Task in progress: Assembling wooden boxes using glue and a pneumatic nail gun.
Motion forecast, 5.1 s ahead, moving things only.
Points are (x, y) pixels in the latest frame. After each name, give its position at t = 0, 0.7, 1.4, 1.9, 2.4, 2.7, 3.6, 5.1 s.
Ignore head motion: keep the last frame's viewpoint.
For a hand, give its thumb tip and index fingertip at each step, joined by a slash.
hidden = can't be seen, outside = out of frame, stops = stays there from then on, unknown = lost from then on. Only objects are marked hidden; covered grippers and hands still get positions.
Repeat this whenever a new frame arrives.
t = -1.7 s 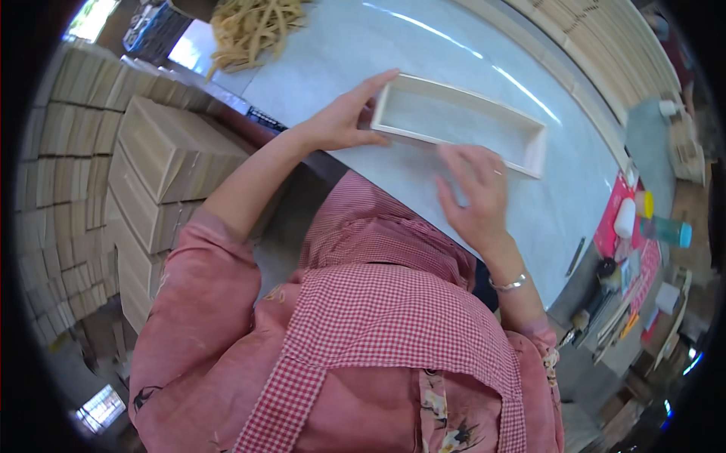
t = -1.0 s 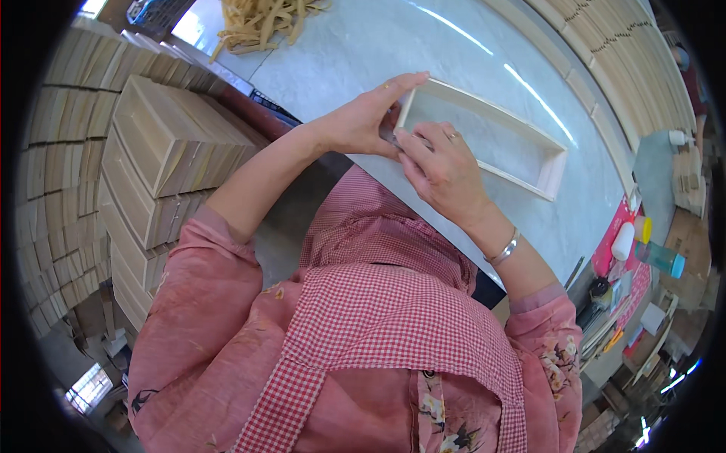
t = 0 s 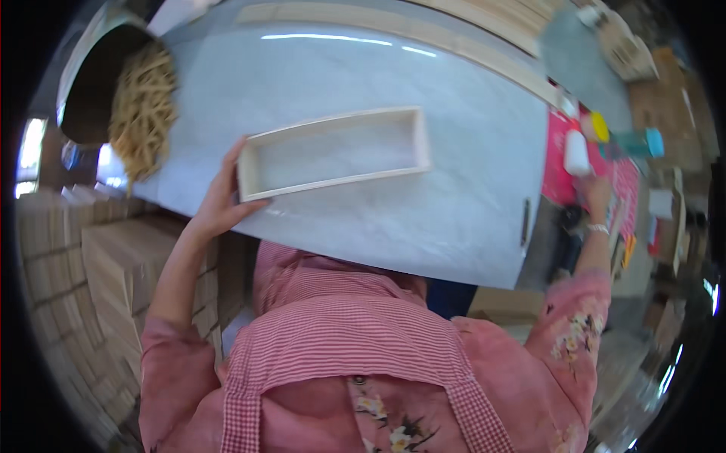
rectangular wooden box frame: (335, 152) (312, 162) (299, 161) (302, 161) (312, 147) (325, 146) (332, 147) (338, 147)
tan rubber band: hidden hidden (212, 105) (265, 129) (251, 133) (255, 159) hidden hidden
left hand: (261, 206)/(244, 141) (278, 197)/(262, 139) (286, 192)/(263, 135) (279, 196)/(243, 128) (278, 201)/(254, 130) (280, 185)/(257, 128) (269, 199)/(248, 137) (252, 172)/(254, 171)
right hand: (578, 176)/(585, 178) (301, 81)/(289, 68) (206, 75)/(209, 74) (262, 125)/(264, 125) (256, 164)/(264, 163) (254, 213)/(268, 204) (446, 148)/(434, 115) (260, 188)/(283, 187)

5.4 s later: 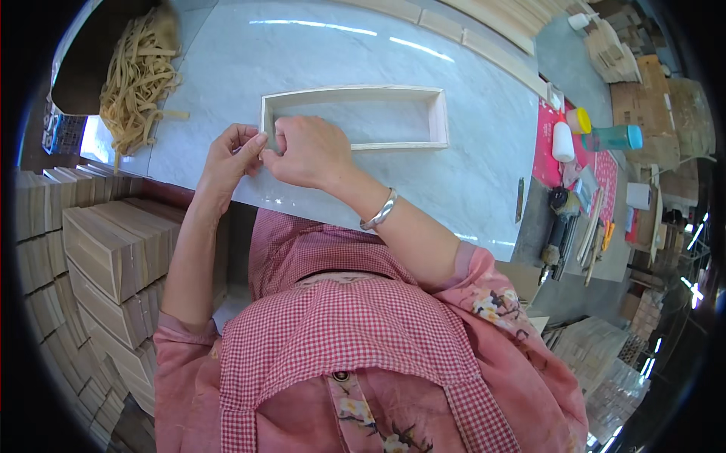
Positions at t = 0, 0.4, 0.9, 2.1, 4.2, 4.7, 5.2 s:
rectangular wooden box frame: (355, 117) (361, 115) (395, 121) (386, 123) stops
white glue bottle with red nozzle: (563, 140) (563, 140) (563, 140) (590, 133) (375, 110) (414, 104) (449, 100)
left hand: (264, 142)/(265, 142) (249, 108)/(265, 111) (285, 69)/(300, 103) (231, 151)/(248, 179) (259, 189)/(258, 200) stops
right hand: (275, 153)/(292, 154) (482, 125)/(464, 117) (508, 106)/(476, 129) (587, 133)/(596, 142) (381, 105)/(399, 78) unknown

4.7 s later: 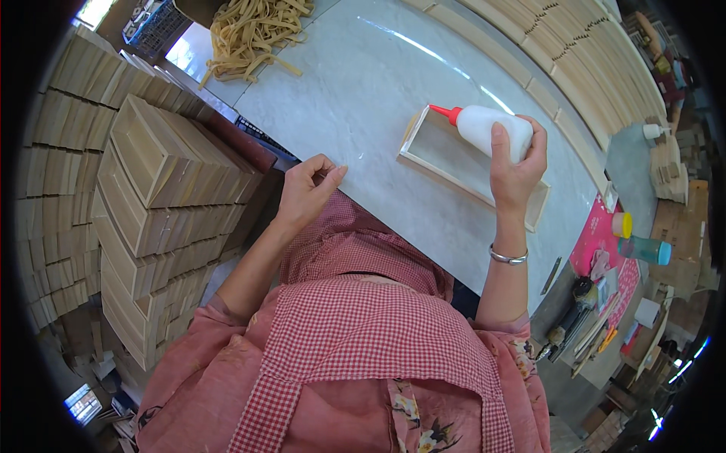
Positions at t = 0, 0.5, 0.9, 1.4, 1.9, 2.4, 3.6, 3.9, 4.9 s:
white glue bottle with red nozzle: (511, 160) (536, 169) (573, 206) (585, 231) (573, 259) (478, 166) (543, 238) (562, 259) (589, 229)
left hand: (340, 171)/(335, 182) (340, 169)/(332, 180) (337, 165)/(327, 178) (333, 161)/(323, 175) (328, 158)/(317, 174) (339, 155)/(321, 177) (338, 148)/(320, 174) (334, 147)/(318, 173) (325, 146)/(315, 173)

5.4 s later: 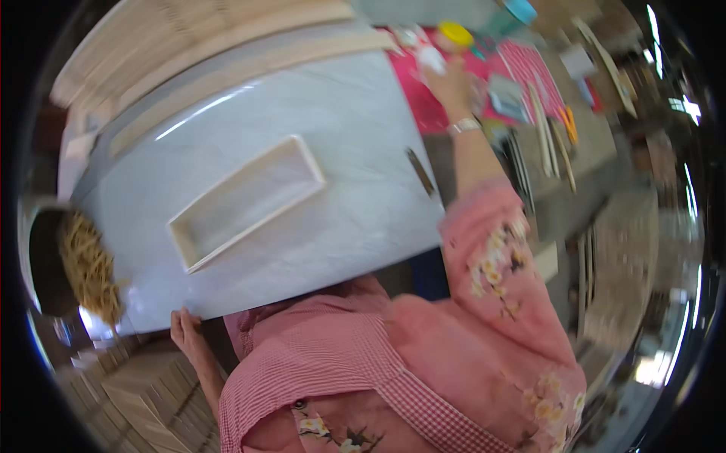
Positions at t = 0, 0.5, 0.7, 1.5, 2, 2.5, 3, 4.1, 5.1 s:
thin rectangular wooden panel: hidden (524, 267) (525, 268) (586, 186) (265, 201) (245, 163) (243, 185) (243, 197) (245, 198)
left hand: (180, 310)/(192, 327) (153, 277)/(165, 297) (155, 271)/(171, 294) (151, 287)/(148, 268) (201, 277)/(204, 254) (179, 276)/(170, 261) (201, 268)/(192, 261) (196, 273)/(189, 267) (200, 277)/(182, 275)
right hand: (427, 69)/(443, 63) (537, 245)/(548, 261) (516, 264)/(525, 285) (558, 226)/(579, 206) (304, 218)/(251, 195) (304, 187)/(257, 145) (304, 187)/(262, 150) (331, 165)/(327, 149) (336, 172)/(332, 167)

